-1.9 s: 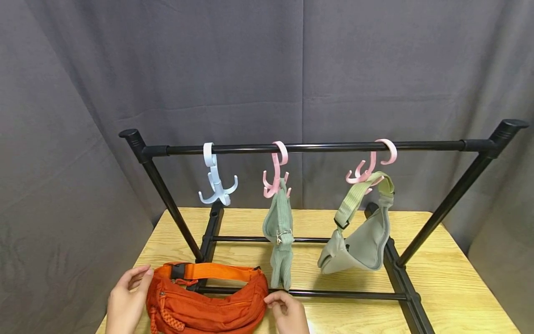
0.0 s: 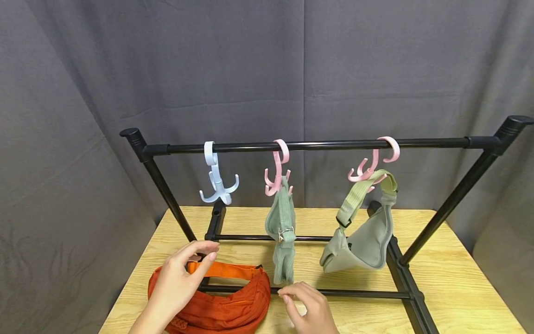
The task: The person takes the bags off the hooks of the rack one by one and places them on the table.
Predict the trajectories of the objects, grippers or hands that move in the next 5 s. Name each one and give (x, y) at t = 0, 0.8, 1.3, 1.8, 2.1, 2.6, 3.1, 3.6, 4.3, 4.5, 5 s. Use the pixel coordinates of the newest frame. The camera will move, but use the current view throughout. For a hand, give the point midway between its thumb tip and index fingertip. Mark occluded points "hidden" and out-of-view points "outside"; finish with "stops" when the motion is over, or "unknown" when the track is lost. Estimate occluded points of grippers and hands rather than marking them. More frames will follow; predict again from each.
left hand: (222, 246) (238, 249) (253, 241) (263, 228) (268, 225) (281, 218) (288, 204) (292, 190) (292, 164) (288, 156) (288, 149)
right hand: (282, 287) (287, 281) (291, 278) (292, 280) (294, 280) (296, 278) (299, 278) (303, 280) (311, 280) (312, 279) (319, 276)

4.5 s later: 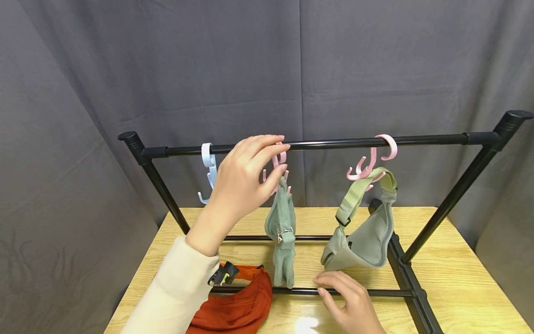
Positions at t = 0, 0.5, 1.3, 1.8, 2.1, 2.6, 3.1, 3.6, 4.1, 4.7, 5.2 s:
right hand: (313, 278) (320, 274) (318, 276) (315, 268) (313, 261) (305, 240) (304, 230) (299, 218) (290, 211) (281, 215) (284, 210)

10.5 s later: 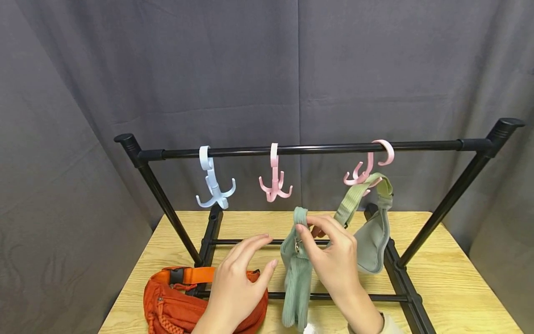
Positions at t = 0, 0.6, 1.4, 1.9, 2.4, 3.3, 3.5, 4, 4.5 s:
green corduroy shoulder bag: (296, 272) (293, 272) (289, 269) (285, 274) (281, 276) (277, 272) (274, 271) (267, 274) (258, 279)
left hand: (276, 244) (289, 263) (282, 263) (275, 265) (269, 259) (253, 257) (248, 260) (238, 262) (222, 266)
right hand: (298, 221) (295, 222) (293, 223) (288, 227) (284, 229) (300, 246) (302, 249) (308, 255) (313, 256)

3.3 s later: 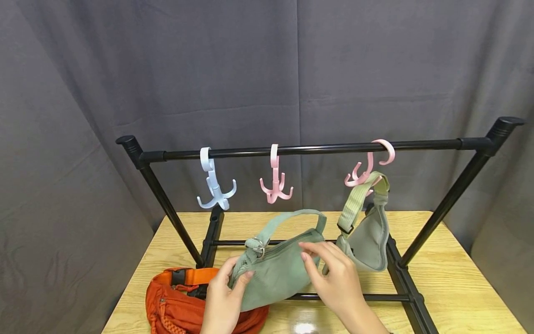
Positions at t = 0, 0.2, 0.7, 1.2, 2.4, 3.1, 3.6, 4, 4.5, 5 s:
green corduroy shoulder bag: (279, 272) (276, 272) (269, 274) (260, 279) (254, 292) (258, 296) (263, 297) (266, 299) (270, 301) (275, 302)
left hand: (254, 258) (250, 260) (240, 263) (224, 267) (208, 274) (212, 272) (218, 271) (222, 273) (226, 276) (232, 275)
right hand: (301, 246) (303, 249) (309, 255) (314, 256) (309, 262) (309, 268) (311, 273) (314, 277) (318, 282) (323, 284)

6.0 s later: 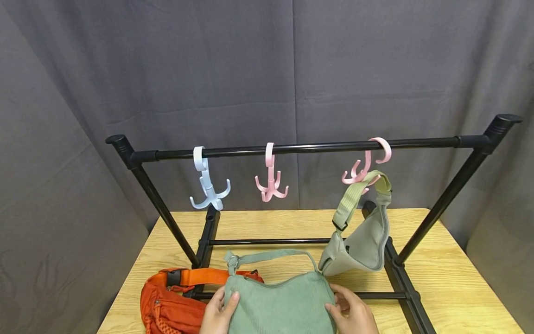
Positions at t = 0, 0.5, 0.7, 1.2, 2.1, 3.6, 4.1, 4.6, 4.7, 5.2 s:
left hand: (238, 278) (244, 278) (247, 275) (247, 273) (245, 275) (266, 266) (281, 258) (305, 250) (309, 248) (330, 246)
right hand: (326, 288) (330, 289) (331, 289) (331, 288) (332, 289) (340, 288) stops

